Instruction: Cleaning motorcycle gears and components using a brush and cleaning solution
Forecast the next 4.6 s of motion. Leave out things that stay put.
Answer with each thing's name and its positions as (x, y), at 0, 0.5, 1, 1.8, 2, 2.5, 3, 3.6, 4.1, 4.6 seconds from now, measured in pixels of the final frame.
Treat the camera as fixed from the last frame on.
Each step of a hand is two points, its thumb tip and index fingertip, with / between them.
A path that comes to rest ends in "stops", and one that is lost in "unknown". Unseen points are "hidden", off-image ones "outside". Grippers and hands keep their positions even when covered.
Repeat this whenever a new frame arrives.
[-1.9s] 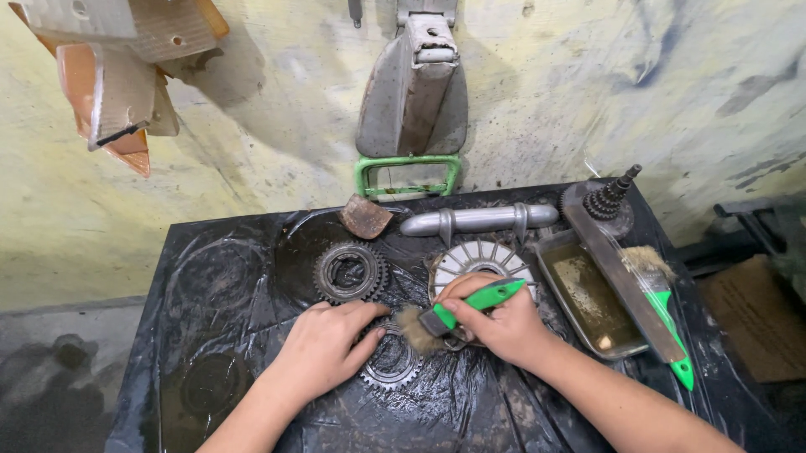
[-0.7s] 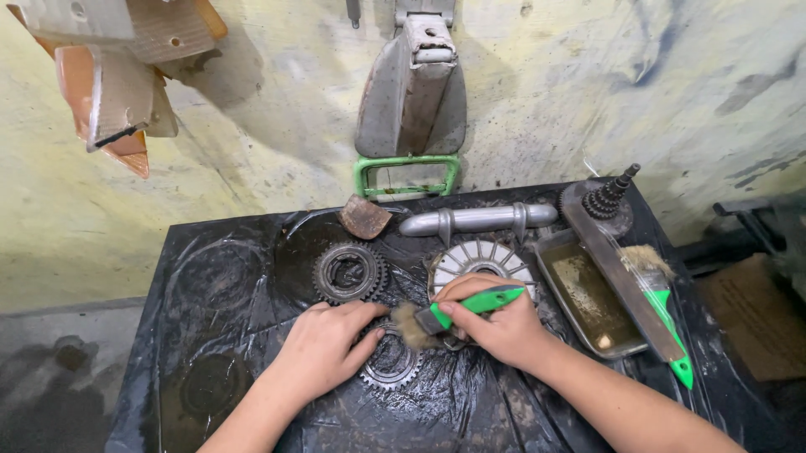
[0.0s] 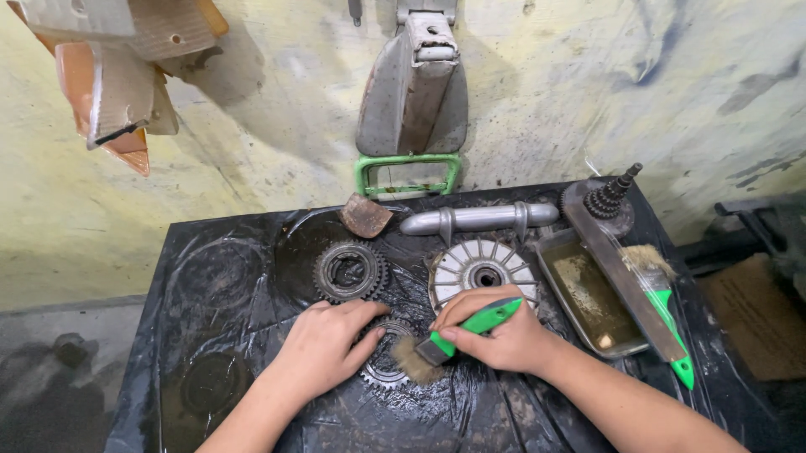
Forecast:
green-handled cleaning brush: (457, 335) (458, 333) (459, 332) (458, 323) (459, 315) (460, 307) (461, 306) (461, 323) stops
right hand: (438, 333)/(443, 334) (443, 330)/(443, 331) (440, 331)/(443, 334) (442, 321)/(441, 322) (445, 313)/(439, 312) (448, 303)/(442, 305) (448, 297)/(445, 303) (445, 315)/(440, 317) stops

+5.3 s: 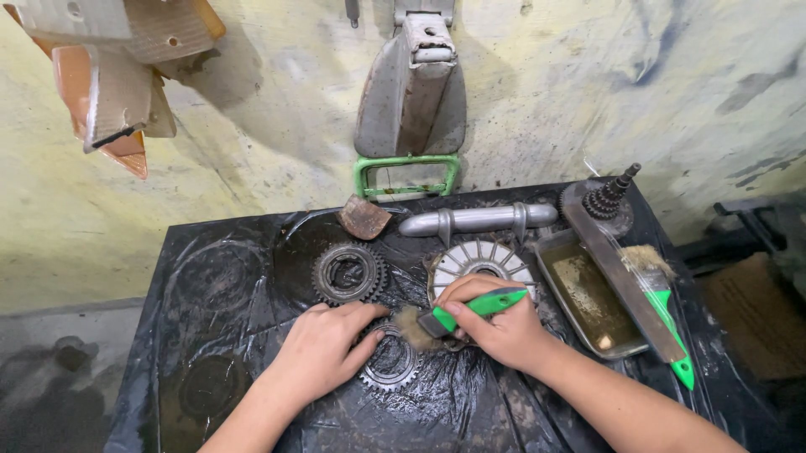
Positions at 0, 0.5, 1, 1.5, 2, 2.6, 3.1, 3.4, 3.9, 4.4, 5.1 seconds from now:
green-handled cleaning brush: (460, 312) (459, 317) (460, 318) (460, 318) (462, 310) (453, 314) (456, 326) (456, 315) (455, 329) (455, 313) (459, 311)
right hand: (447, 303)/(441, 308) (444, 312)/(439, 314) (447, 310)/(442, 313) (448, 308)/(443, 312) (451, 303)/(443, 306) (437, 316)/(433, 310) (443, 328)/(441, 323) (441, 312)/(438, 310) (437, 330)/(440, 328) (441, 311)/(439, 307) (446, 305)/(443, 305)

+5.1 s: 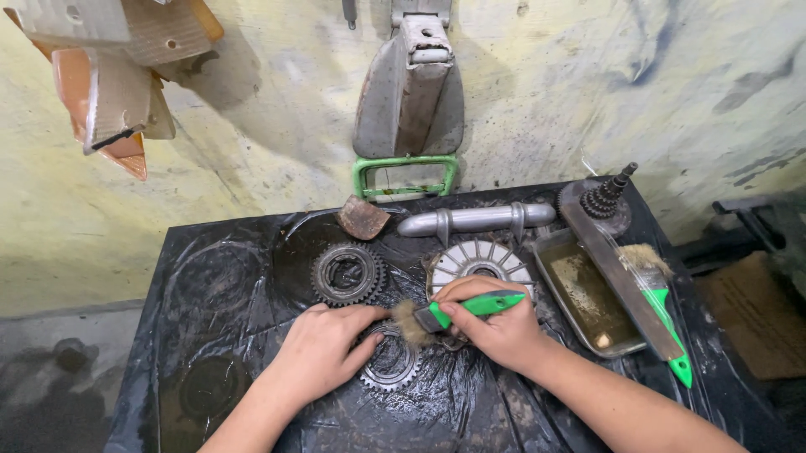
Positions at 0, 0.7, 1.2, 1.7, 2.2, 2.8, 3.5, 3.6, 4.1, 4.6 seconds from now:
green-handled cleaning brush: (457, 311) (459, 306) (456, 328) (457, 309) (461, 313) (458, 320) (458, 324) (460, 308) (461, 315) (457, 316)
right hand: (445, 305)/(442, 304) (446, 300)/(443, 302) (440, 327)/(439, 324) (440, 305)/(438, 308) (448, 304)/(443, 306) (446, 315)/(441, 313) (441, 321)/(440, 320) (447, 300)/(445, 302) (448, 311)/(443, 309) (444, 313)/(438, 311)

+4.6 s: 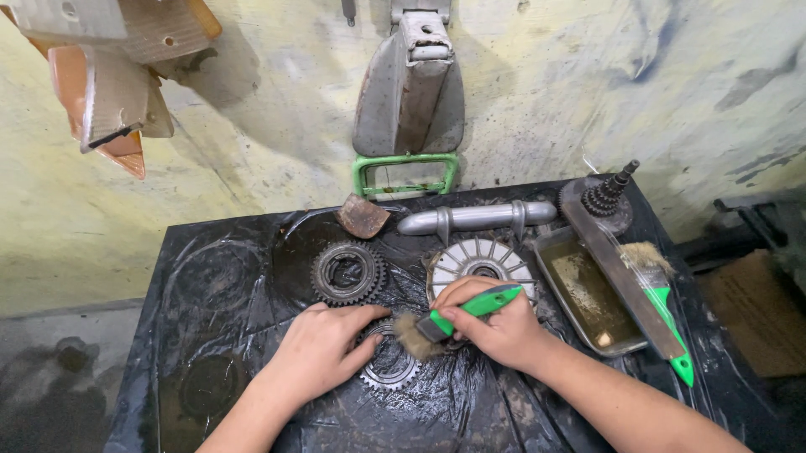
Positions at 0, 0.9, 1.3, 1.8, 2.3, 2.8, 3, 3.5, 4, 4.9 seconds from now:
right hand: (444, 312)/(438, 310) (449, 307)/(442, 308) (448, 312)/(442, 312) (447, 307)/(440, 305) (448, 299)/(444, 301) (452, 308)/(444, 310) (452, 294)/(448, 300) (447, 310)/(440, 310) (451, 298)/(445, 300) (447, 307)/(441, 306)

